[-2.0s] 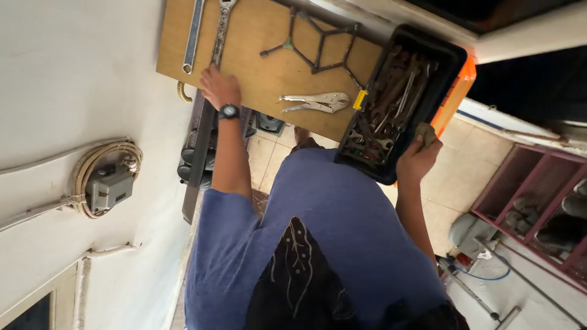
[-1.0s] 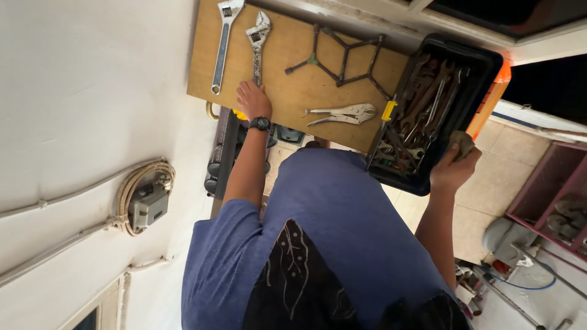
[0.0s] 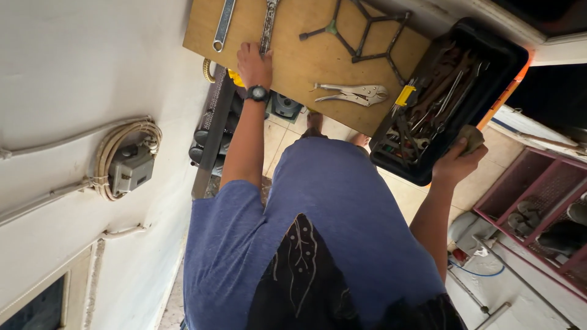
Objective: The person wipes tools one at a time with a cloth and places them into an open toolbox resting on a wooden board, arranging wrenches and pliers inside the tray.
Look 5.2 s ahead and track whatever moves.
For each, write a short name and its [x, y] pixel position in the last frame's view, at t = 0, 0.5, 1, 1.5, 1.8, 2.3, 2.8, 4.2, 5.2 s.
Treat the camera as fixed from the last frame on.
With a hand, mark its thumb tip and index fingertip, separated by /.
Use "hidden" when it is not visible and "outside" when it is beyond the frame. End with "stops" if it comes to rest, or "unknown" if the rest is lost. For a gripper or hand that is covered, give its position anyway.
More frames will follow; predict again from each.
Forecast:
worn steel adjustable wrench: [269, 23] [269, 26] [270, 21] [273, 26] [277, 34] [390, 92] [447, 182] [436, 103] [458, 132]
olive-brown cloth: [471, 138] [472, 139] [473, 140] [471, 146] [465, 146] [469, 150] [504, 150] [446, 171] [524, 164]
left hand: [271, 55]/[259, 45] [271, 60]/[257, 49] [271, 60]/[257, 47] [279, 62]/[263, 55] [284, 65]/[271, 60] [375, 140]/[386, 131] [436, 197]/[443, 197] [432, 157]/[440, 145] [427, 174]/[436, 170]
right hand: [466, 138]/[473, 140] [467, 139]/[475, 139] [468, 140]/[474, 141] [466, 145]/[475, 144] [461, 147]/[470, 147] [470, 151]/[475, 153] [504, 154]/[516, 151] [441, 169]/[444, 166] [514, 170]/[514, 160]

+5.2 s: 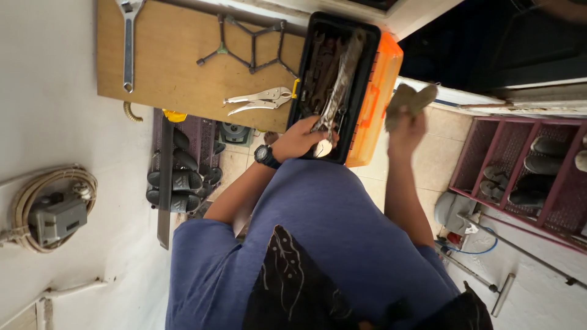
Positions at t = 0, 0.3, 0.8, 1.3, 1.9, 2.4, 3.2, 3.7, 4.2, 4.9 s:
worn steel adjustable wrench: [340, 90] [358, 127] [357, 117] [348, 106] [344, 110] [352, 99] [344, 95] [317, 82] stops
olive-brown cloth: [408, 103] [355, 119] [349, 114] [339, 112] [351, 94] [334, 112] [350, 95] [327, 86] [327, 79] [357, 90]
left hand: [327, 134]/[334, 128] [326, 151]/[333, 150] [327, 147]/[336, 145] [322, 144]/[328, 141] [324, 144]/[330, 139] [326, 141]/[330, 128] [315, 118]/[312, 98] [295, 109]/[295, 86] [294, 107]/[294, 85] [309, 113]/[303, 109]
right hand: [403, 111]/[400, 102] [360, 117]/[356, 111] [359, 122]/[353, 104] [347, 124]/[345, 104] [356, 111]/[351, 91] [341, 123]/[334, 107] [341, 103]/[340, 96] [312, 102]/[318, 99] [323, 90]/[333, 88] [351, 99]/[358, 99]

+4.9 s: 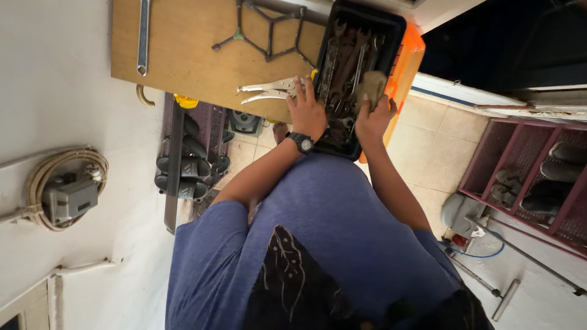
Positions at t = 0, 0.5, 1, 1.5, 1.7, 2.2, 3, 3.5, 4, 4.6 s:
olive-brown cloth: [371, 88] [364, 90] [361, 88] [362, 88] [362, 88] [336, 91] [329, 82] [336, 92] [389, 90] [390, 90]
left hand: [321, 110]/[315, 105] [321, 107]/[313, 105] [323, 103]/[320, 100] [328, 117]/[318, 106] [327, 117]/[316, 112] [325, 128]/[317, 121] [307, 113]/[304, 89] [306, 110]/[306, 88] [276, 93]/[274, 81] [161, 58]/[136, 44]
right hand: [365, 98]/[372, 98] [361, 100]/[367, 101] [358, 101]/[365, 99] [357, 99]/[366, 100] [358, 99]/[366, 100] [331, 98]/[340, 88] [327, 95]/[337, 81] [330, 104]/[338, 98] [373, 91]/[386, 84] [384, 102]/[394, 97]

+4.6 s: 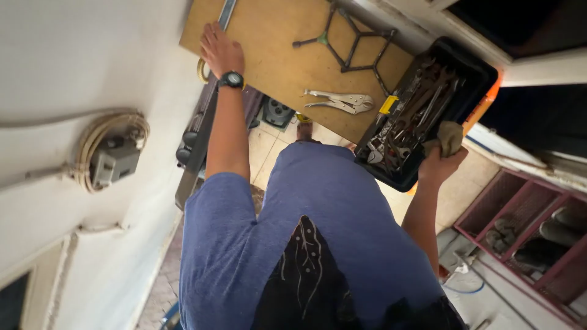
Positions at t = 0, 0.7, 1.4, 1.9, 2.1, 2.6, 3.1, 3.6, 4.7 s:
shiny adjustable wrench with blue grip: [227, 13] [295, 35] [432, 129] [492, 193] [481, 205] [474, 212] [466, 203] [467, 199] [464, 197]
olive-brown cloth: [448, 138] [448, 143] [443, 139] [445, 141] [498, 152] [447, 130] [414, 135] [401, 142] [431, 126]
left hand: [231, 42]/[213, 22] [271, 61]/[260, 56] [348, 129]/[345, 121] [389, 154]/[388, 153] [395, 158]/[392, 159] stops
right hand: [438, 147]/[449, 145] [441, 153]/[453, 152] [432, 150]/[448, 150] [447, 148]/[452, 142] [489, 155]/[495, 148] [441, 145]/[465, 122] [411, 150]/[425, 126] [400, 159]/[404, 133] [424, 148]/[447, 119]

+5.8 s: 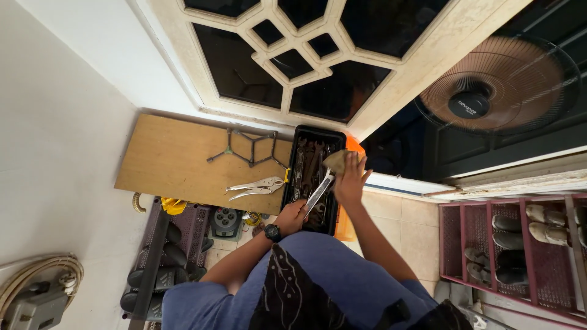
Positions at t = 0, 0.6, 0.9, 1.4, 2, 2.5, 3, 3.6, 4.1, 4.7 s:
shiny adjustable wrench with blue grip: [323, 187] [323, 187] [320, 191] [322, 191] [320, 193] [322, 191] [326, 194] [321, 198] [322, 200] [329, 203]
olive-brown cloth: [337, 162] [340, 157] [317, 185] [321, 179] [325, 176] [330, 168] [344, 166] [345, 173] [347, 174] [362, 185]
right hand: [340, 173]/[350, 154] [343, 168]/[352, 150] [319, 197]/[322, 176] [320, 191]/[329, 172] [324, 189]/[332, 169] [328, 178]/[335, 160] [342, 161]/[349, 173] [345, 175]/[345, 180] [350, 176]/[344, 175] [368, 183]/[363, 181]

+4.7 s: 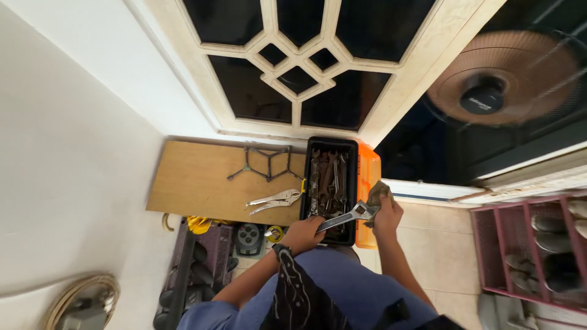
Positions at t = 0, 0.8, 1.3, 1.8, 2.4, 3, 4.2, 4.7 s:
shiny adjustable wrench with blue grip: [344, 218] [343, 218] [338, 215] [330, 211] [336, 210] [330, 212] [321, 206] [325, 203]
olive-brown cloth: [377, 198] [366, 189] [360, 176] [346, 178] [347, 178] [348, 191] [344, 190] [350, 190]
left hand: [324, 233]/[323, 222] [322, 234]/[318, 232] [321, 235]/[317, 237] [318, 233]/[317, 240] [328, 234]/[326, 241] [320, 233]/[317, 239] [307, 225]/[303, 229] [309, 222]/[306, 226]
right hand: [383, 196]/[378, 194] [367, 183]/[361, 189] [357, 175]/[358, 172] [348, 182]/[341, 179] [346, 180]/[341, 180] [336, 199]/[338, 191] [332, 192]/[333, 189] [337, 195]/[340, 190]

